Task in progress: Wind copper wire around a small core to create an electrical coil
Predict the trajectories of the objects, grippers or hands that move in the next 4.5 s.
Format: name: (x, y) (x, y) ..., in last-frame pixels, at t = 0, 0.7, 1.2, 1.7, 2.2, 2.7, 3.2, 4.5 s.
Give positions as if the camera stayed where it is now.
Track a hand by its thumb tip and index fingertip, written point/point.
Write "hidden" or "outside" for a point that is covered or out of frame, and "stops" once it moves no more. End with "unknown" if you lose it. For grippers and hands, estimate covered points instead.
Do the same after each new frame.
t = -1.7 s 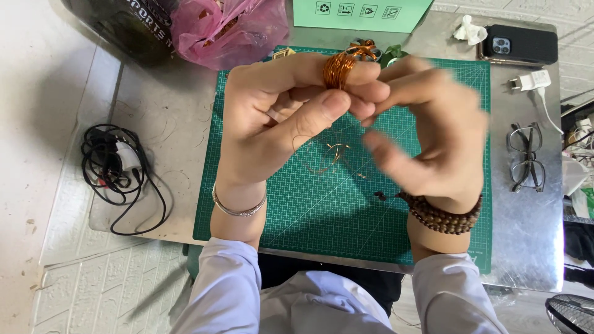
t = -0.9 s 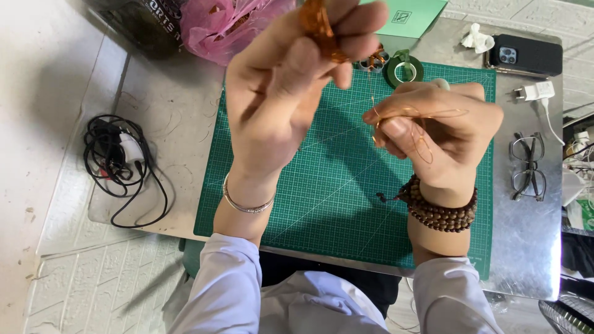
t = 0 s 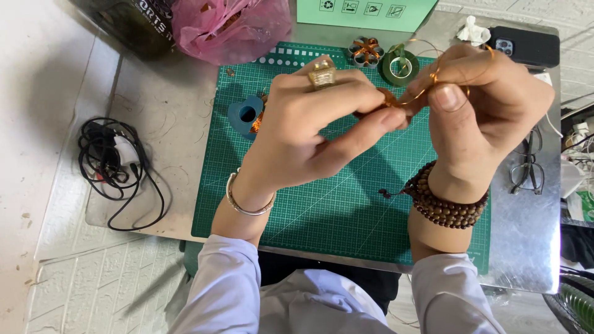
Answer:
copper wire coil: (388, 100) (363, 116) (370, 121) (362, 120) (360, 153) (367, 163) (366, 172) (363, 167)
left hand: (400, 112)/(384, 122) (388, 104)/(345, 135) (383, 119)/(346, 150) (374, 133)/(336, 153) (372, 165)/(330, 181) (380, 180)/(333, 186) (382, 193)/(331, 193) (385, 179)/(329, 187)
right hand: (443, 91)/(427, 88) (390, 192)/(440, 68) (445, 143)/(437, 137) (431, 182)/(426, 166) (436, 207)/(453, 182) (427, 186)/(438, 169) (441, 179)/(442, 167) (391, 191)/(406, 192)

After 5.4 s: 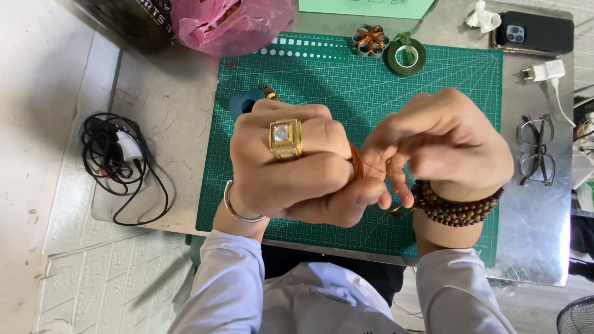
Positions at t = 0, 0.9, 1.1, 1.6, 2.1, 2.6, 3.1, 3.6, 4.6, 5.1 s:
copper wire coil: (356, 162) (353, 146) (368, 143) (366, 114) (345, 108) hidden hidden hidden (383, 123) (356, 161)
left hand: (373, 177)/(335, 187) (378, 157)/(321, 169) (359, 123)/(307, 162) (360, 97)/(310, 132) (359, 102)/(317, 134) (346, 79)/(306, 122) (331, 71)/(317, 120) (377, 110)/(349, 152) (395, 138)/(379, 152) (362, 163)/(368, 176)
right hand: (407, 165)/(369, 166) (381, 169)/(419, 178) (415, 151)/(414, 175) (408, 90)/(364, 66) (389, 117)/(400, 108) (442, 49)/(433, 74) (422, 112)/(416, 43) (376, 147)/(384, 107) (436, 98)/(424, 84) unknown

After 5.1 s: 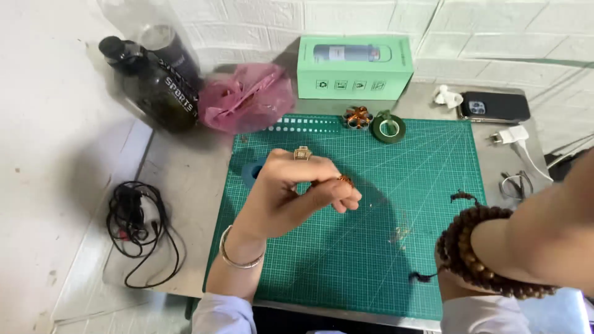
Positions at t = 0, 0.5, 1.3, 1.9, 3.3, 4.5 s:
copper wire coil: (344, 181) (353, 152) (365, 111) (341, 148) (337, 182) (339, 180)
left hand: (348, 182)/(356, 193) (355, 161)/(349, 185) (362, 128)/(383, 110) (361, 150)/(333, 170) (371, 172)/(334, 191) (376, 168)/(334, 190)

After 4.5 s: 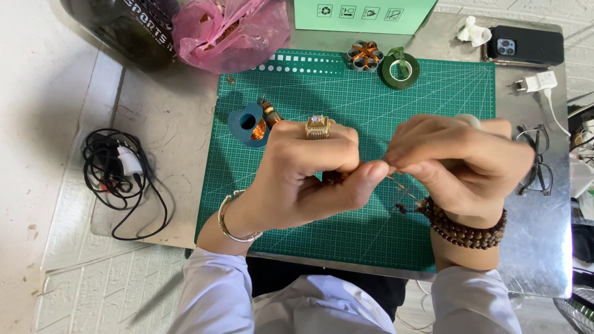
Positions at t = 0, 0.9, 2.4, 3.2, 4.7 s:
copper wire coil: (334, 176) (335, 178) (344, 148) hidden (350, 103)
left hand: (382, 167)/(328, 189) (378, 169)/(324, 188) (369, 149)/(326, 171) (385, 136)/(347, 159) (372, 121)/(336, 129)
right hand: (405, 161)/(396, 158) (375, 172)/(369, 171) (383, 156)/(384, 159) (397, 139)/(397, 132) (442, 135)/(427, 146)

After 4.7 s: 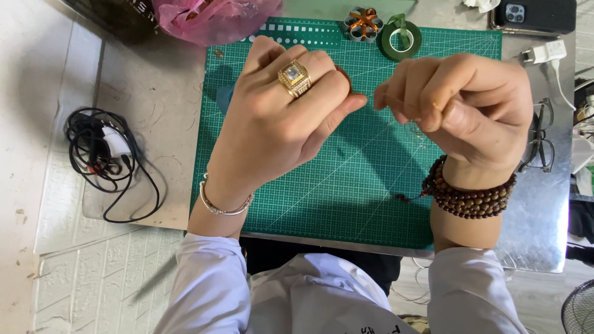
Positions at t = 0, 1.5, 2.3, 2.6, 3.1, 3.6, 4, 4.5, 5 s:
copper wire coil: (343, 78) (359, 66) (325, 75) (363, 153) (376, 80) (365, 94) (366, 119) (358, 119) (369, 145)
left hand: (367, 99)/(329, 108) (349, 60)/(349, 81) (326, 88)/(315, 101) (364, 154)/(336, 165) (371, 103)/(382, 89) (367, 113)/(369, 106) (388, 137)/(365, 133) (368, 135)/(352, 130) (378, 165)/(359, 158)
right hand: (445, 114)/(428, 126) (398, 99)/(391, 102) (444, 129)/(441, 145) (453, 107)/(444, 117) (397, 119)/(395, 129) (401, 126)/(392, 132) (398, 116)/(399, 118) (376, 155)/(379, 131) (417, 151)/(416, 167)

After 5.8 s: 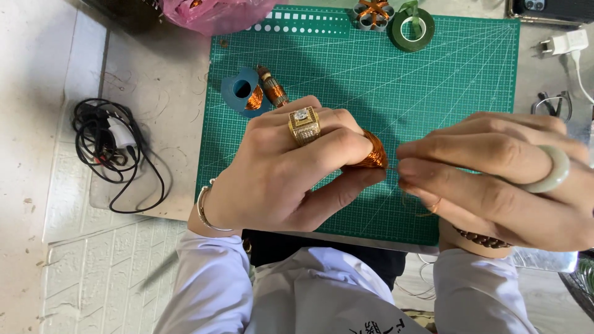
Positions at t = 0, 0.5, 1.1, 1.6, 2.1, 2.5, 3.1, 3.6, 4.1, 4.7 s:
copper wire coil: (373, 151) (382, 154) (378, 157) (374, 154) (374, 145) (369, 139) (369, 124) (370, 161) (361, 119) (361, 144)
left hand: (384, 170)/(369, 155) (378, 178)/(375, 158) (394, 186)/(361, 172) (385, 169)/(360, 166) (360, 154)/(370, 157) (380, 153)/(360, 153) (362, 131)/(360, 138) (381, 184)/(360, 171) (355, 115)/(352, 130) (389, 125)/(368, 156)
right hand: (415, 201)/(400, 167) (426, 182)/(417, 160) (427, 171)/(423, 171) (433, 173)/(418, 157) (417, 175)/(417, 157) (419, 168)/(430, 156) (469, 127)/(407, 125) (424, 165)/(424, 153) (483, 145)/(408, 92) (463, 134)/(433, 197)

